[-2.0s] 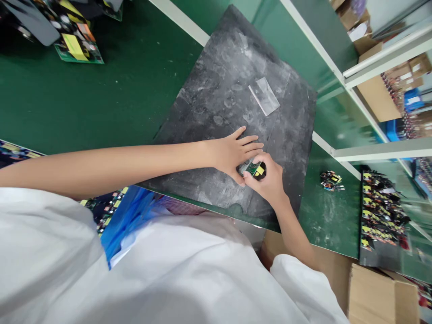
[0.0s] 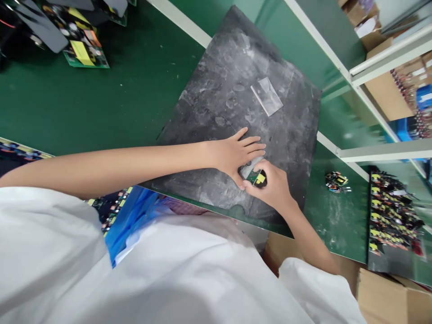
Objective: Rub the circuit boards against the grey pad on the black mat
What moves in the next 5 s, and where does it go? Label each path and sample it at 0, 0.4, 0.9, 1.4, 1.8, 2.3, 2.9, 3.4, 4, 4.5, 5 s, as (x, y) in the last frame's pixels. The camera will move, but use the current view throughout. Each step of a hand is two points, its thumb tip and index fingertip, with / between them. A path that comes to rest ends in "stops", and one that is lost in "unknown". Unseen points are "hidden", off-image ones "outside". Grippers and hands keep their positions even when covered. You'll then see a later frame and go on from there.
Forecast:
small green circuit board with yellow transformer: (258, 178) (262, 172) (269, 168) (262, 173) (269, 164) (258, 178) (269, 164) (260, 175) (265, 169) (260, 171) (261, 171)

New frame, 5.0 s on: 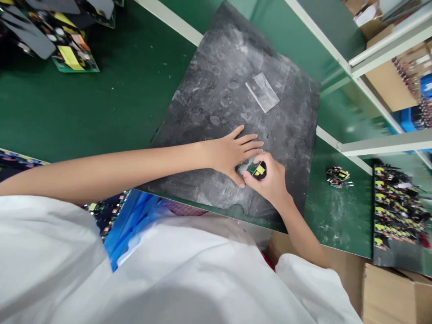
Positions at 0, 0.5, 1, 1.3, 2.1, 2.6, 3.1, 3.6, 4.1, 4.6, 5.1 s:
small green circuit board with yellow transformer: (257, 170) (257, 170) (257, 171) (256, 171) (259, 167) (256, 172) (265, 161) (254, 176) (263, 161) (254, 176) (258, 169)
right hand: (244, 172)/(255, 166) (245, 172)/(255, 168) (244, 173)/(255, 168) (244, 172)/(254, 169) (245, 169)/(256, 165) (245, 171)/(254, 166) (249, 165)/(260, 161) (244, 172)/(254, 166) (247, 168)/(257, 163) (244, 173)/(254, 167) (243, 173)/(253, 168)

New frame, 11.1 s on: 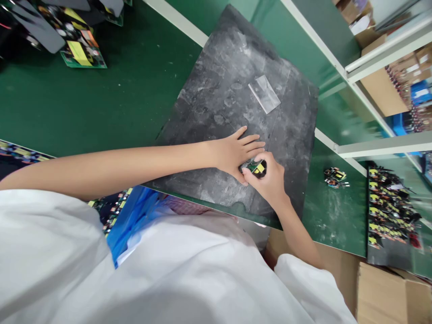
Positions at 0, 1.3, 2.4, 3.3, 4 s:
small green circuit board with yellow transformer: (258, 167) (263, 163) (259, 175) (267, 165) (264, 165)
right hand: (245, 170)/(256, 166) (248, 168)/(259, 164) (250, 172)/(260, 167) (253, 166)/(264, 161) (251, 167)/(262, 164)

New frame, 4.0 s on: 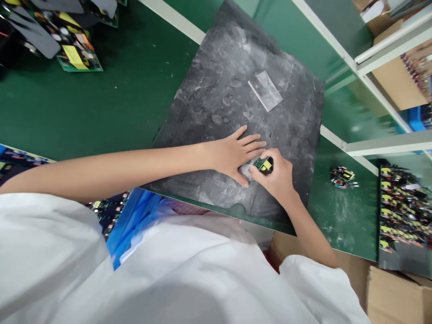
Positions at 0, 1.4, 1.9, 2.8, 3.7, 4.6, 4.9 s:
small green circuit board with yellow transformer: (265, 166) (261, 177) (262, 175) (264, 174) (265, 173) (294, 157) (315, 161)
right hand: (251, 168)/(262, 165) (249, 176)/(260, 170) (249, 173)/(260, 168) (252, 171)/(263, 167) (251, 171)/(263, 167) (279, 154)/(289, 153) unknown

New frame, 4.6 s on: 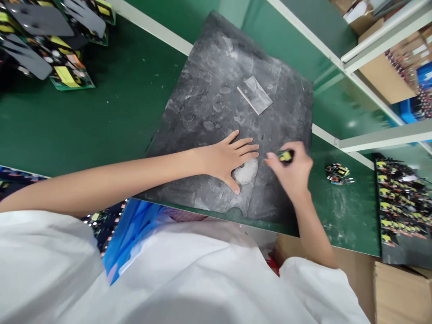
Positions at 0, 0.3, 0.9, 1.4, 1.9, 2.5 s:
small green circuit board with yellow transformer: (285, 157) (306, 160) (341, 164) (337, 164) stops
left hand: (239, 194)/(258, 155) (239, 193)/(260, 151) (235, 186)/(258, 150) stops

